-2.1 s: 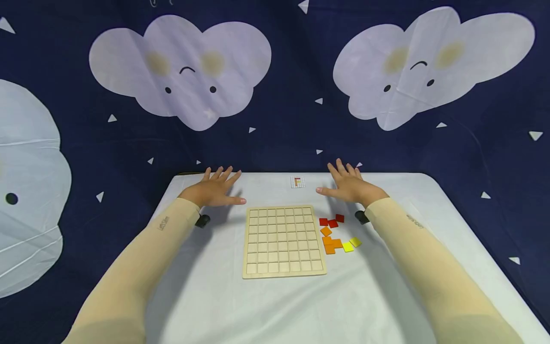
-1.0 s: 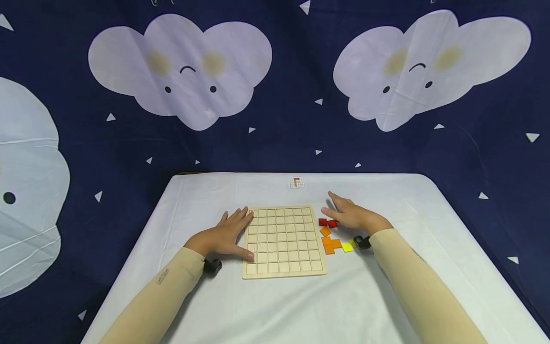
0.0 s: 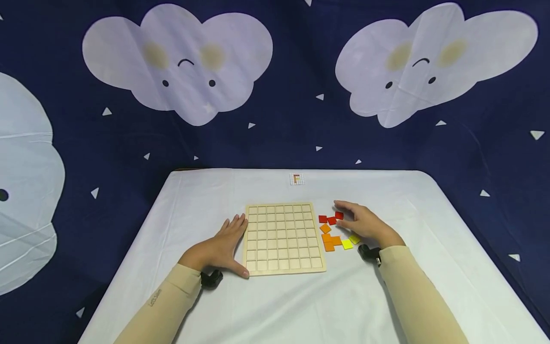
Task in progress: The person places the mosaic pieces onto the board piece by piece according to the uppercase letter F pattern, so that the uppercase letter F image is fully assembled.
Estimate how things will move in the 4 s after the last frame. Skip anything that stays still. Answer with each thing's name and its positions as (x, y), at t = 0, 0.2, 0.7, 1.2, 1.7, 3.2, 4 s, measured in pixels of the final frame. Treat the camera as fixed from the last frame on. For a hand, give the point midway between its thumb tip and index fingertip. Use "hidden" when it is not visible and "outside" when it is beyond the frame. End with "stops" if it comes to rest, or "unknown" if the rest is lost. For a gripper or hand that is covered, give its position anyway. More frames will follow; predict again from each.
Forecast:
red square mosaic tile: (339, 216) (339, 216) (341, 216) (345, 211) (336, 211) (271, 216) (271, 216)
right hand: (336, 213) (338, 215) (341, 216) (344, 210) (336, 209) (269, 215) (268, 216)

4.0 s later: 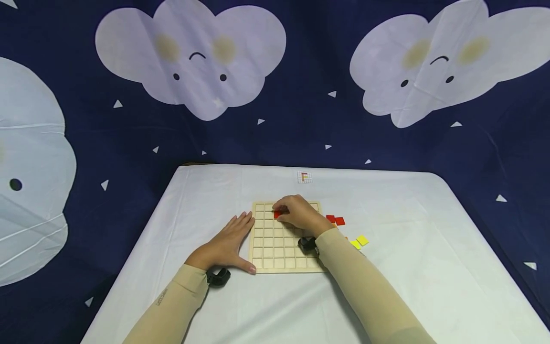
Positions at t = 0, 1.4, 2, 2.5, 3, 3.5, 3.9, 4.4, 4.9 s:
red square mosaic tile: (340, 221) (340, 221) (340, 221) (340, 220) (340, 217) (337, 211) (334, 207) (324, 206) (304, 207)
right hand: (275, 215) (336, 210) (340, 218) (341, 220) (341, 217) (338, 210) (334, 207) (324, 205) (304, 206)

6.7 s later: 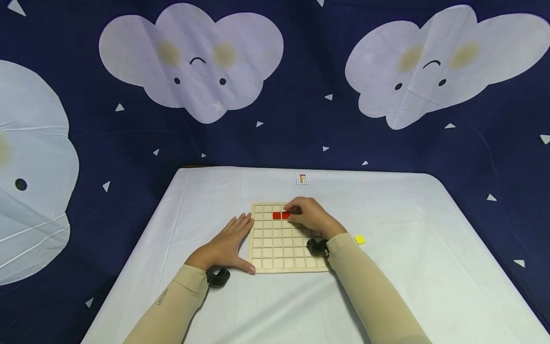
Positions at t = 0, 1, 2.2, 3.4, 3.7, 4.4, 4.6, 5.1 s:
red square mosaic tile: (328, 219) (328, 219) (328, 218) (324, 213) (318, 211) (298, 215) stops
right hand: (287, 215) (325, 210) (329, 218) (325, 212) (319, 210) (299, 213) (296, 215) (295, 216)

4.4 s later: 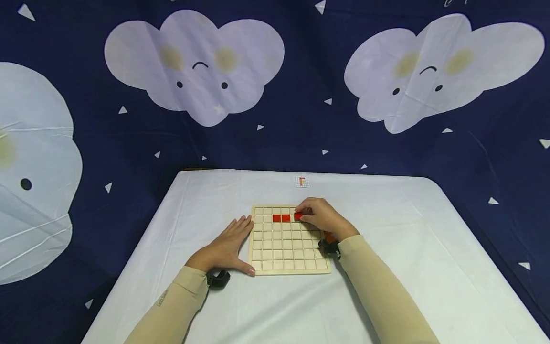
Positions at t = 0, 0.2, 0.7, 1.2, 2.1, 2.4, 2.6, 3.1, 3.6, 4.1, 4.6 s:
orange square mosaic tile: (329, 231) (329, 231) (329, 231) (329, 231) (329, 231) (329, 231) (328, 231) (328, 230) (328, 230) (326, 225) (304, 226)
right hand: (299, 215) (296, 217) (295, 218) (306, 214) (329, 225) (331, 230) (331, 231) (332, 231) (330, 230) (327, 225) (306, 225)

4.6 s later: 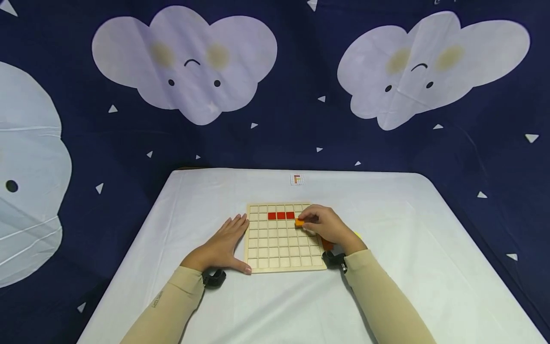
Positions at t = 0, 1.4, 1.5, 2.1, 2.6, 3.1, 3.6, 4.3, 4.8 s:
orange square mosaic tile: (299, 224) (272, 225) stops
right hand: (301, 223) (273, 226) (273, 226) (273, 225) (276, 224) (309, 215) (333, 228) (334, 243) (334, 240)

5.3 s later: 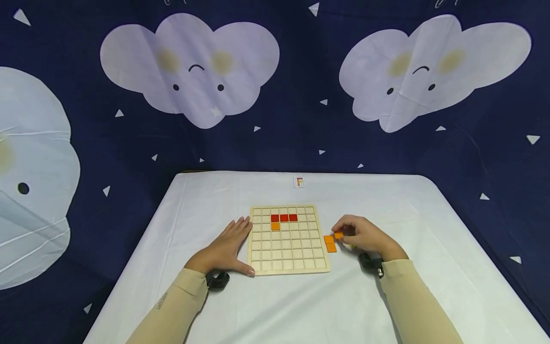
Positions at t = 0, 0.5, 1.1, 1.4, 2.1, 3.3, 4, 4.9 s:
orange square mosaic tile: (339, 236) (332, 231) (308, 229) (297, 231) (280, 234) stops
right hand: (338, 237) (332, 231) (307, 230) (296, 231) (278, 235) (279, 232) (331, 227) (329, 239)

